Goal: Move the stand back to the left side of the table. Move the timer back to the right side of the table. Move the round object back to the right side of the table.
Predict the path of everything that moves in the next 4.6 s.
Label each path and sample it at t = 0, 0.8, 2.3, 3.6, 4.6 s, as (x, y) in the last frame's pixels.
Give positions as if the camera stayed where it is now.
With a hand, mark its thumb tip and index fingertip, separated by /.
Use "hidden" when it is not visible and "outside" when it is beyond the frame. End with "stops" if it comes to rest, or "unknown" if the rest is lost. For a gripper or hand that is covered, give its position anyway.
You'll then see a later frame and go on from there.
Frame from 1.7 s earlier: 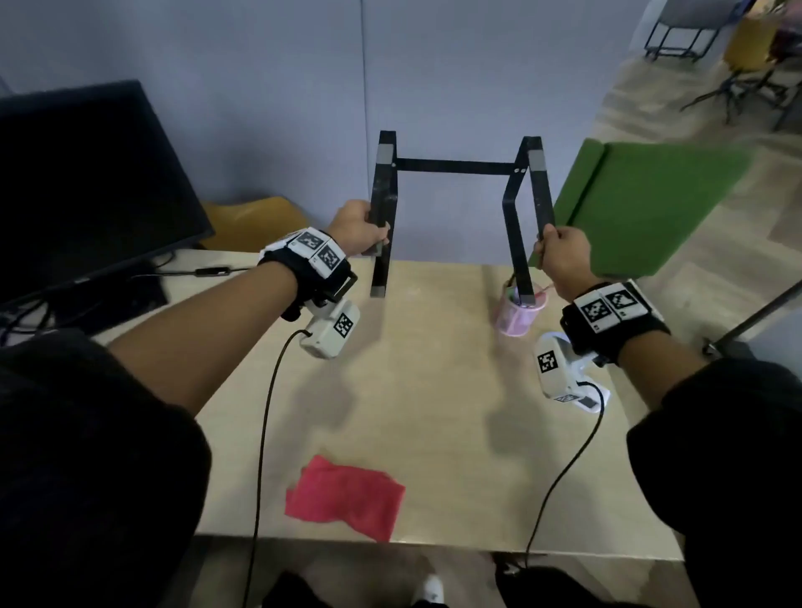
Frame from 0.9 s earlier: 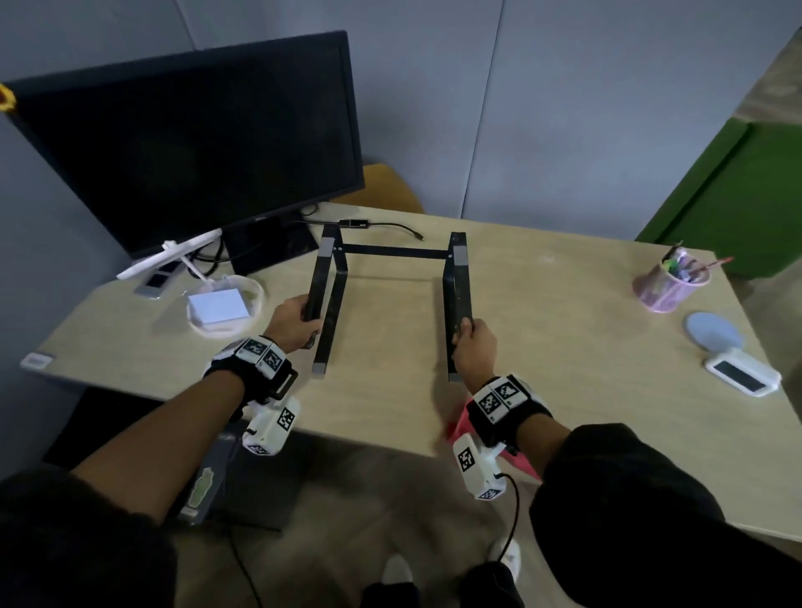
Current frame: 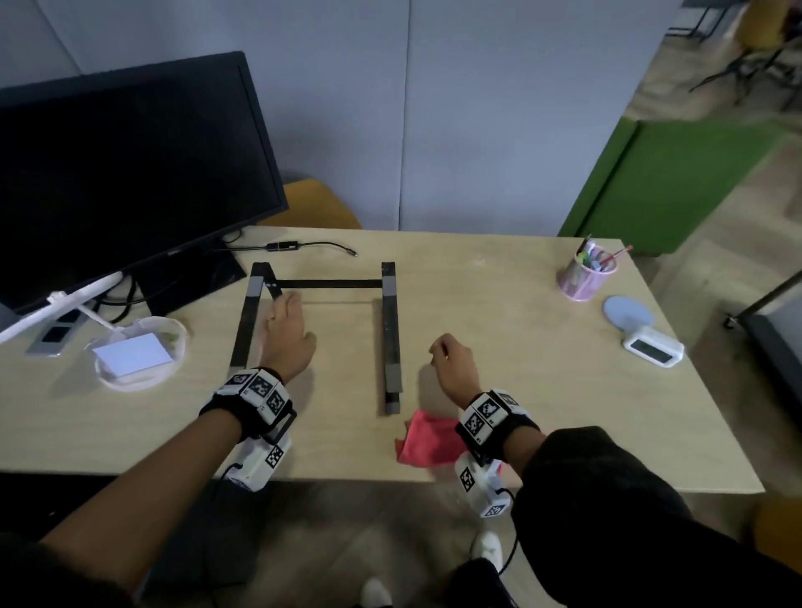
white digital timer: (653, 347) (649, 348) (457, 298) (437, 304) (437, 304)
round light blue coaster: (628, 312) (628, 312) (628, 312) (631, 312) (544, 323)
left hand: (306, 335)/(296, 296) (500, 387)/(490, 343) (455, 296)/(452, 285) (511, 385)/(490, 343) (506, 359)/(485, 349)
right hand: (437, 346)/(431, 355) (659, 367)/(667, 339) (511, 363)/(517, 323) (610, 329)/(628, 302) (534, 339)/(553, 303)

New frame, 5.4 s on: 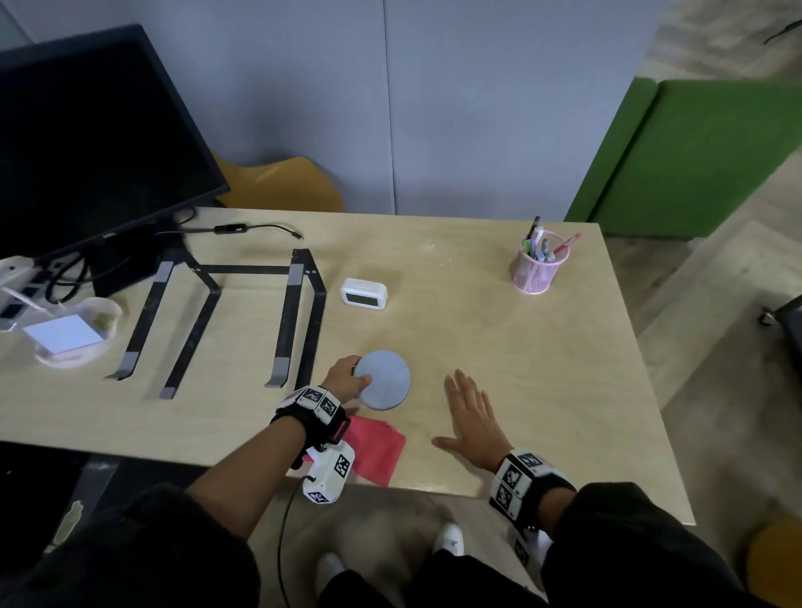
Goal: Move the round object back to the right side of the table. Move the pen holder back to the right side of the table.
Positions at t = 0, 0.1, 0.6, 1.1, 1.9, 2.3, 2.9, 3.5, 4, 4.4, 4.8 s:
pink pen holder with pens: (538, 266) (538, 266) (538, 266) (538, 266) (517, 248) (434, 218) (376, 228) (360, 230) (348, 244) stops
left hand: (368, 378)/(366, 369) (366, 385)/(365, 374) (388, 385)/(386, 350) (421, 355)/(420, 315) (430, 342)/(419, 304) (440, 252)/(412, 202) (388, 256)/(373, 206) (370, 237)/(349, 204) (358, 247)/(336, 220) (354, 257)/(331, 223) (350, 283)/(349, 249)
right hand: (431, 437)/(452, 375) (436, 441)/(458, 380) (446, 429)/(461, 380) (518, 305)/(565, 274) (498, 240)/(535, 222) (415, 216)/(448, 187) (352, 227)/(393, 180) (378, 277)/(407, 236) (400, 360)/(435, 311) (401, 358)/(431, 313) (402, 367)/(416, 319)

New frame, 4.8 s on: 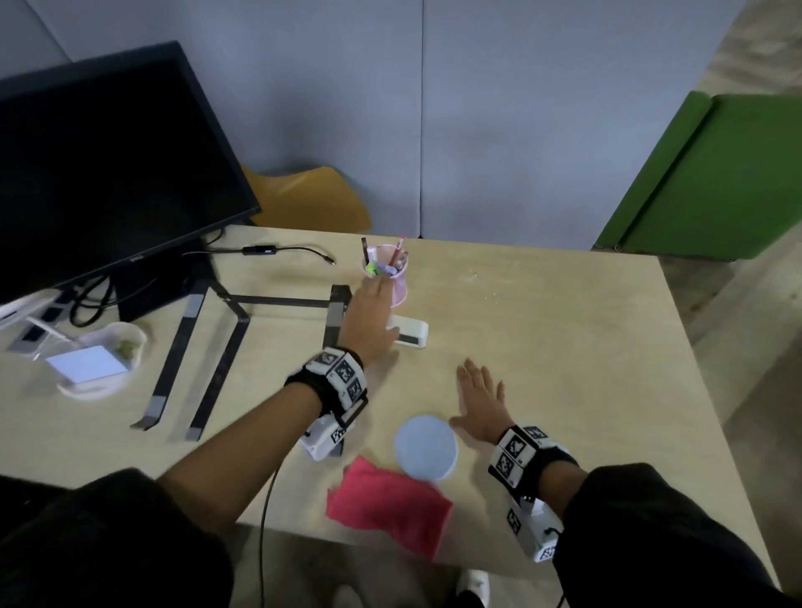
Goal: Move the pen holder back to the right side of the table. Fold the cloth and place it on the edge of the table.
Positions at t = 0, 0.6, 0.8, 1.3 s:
red cloth: (390, 505) (392, 485) (392, 485) (437, 468)
left hand: (393, 327)/(392, 288) (370, 508)/(366, 459) (362, 502)/(359, 477) (406, 459)/(402, 449)
right hand: (446, 419)/(461, 363) (391, 550)/(416, 489) (400, 541)/(424, 490) (477, 497)/(474, 481)

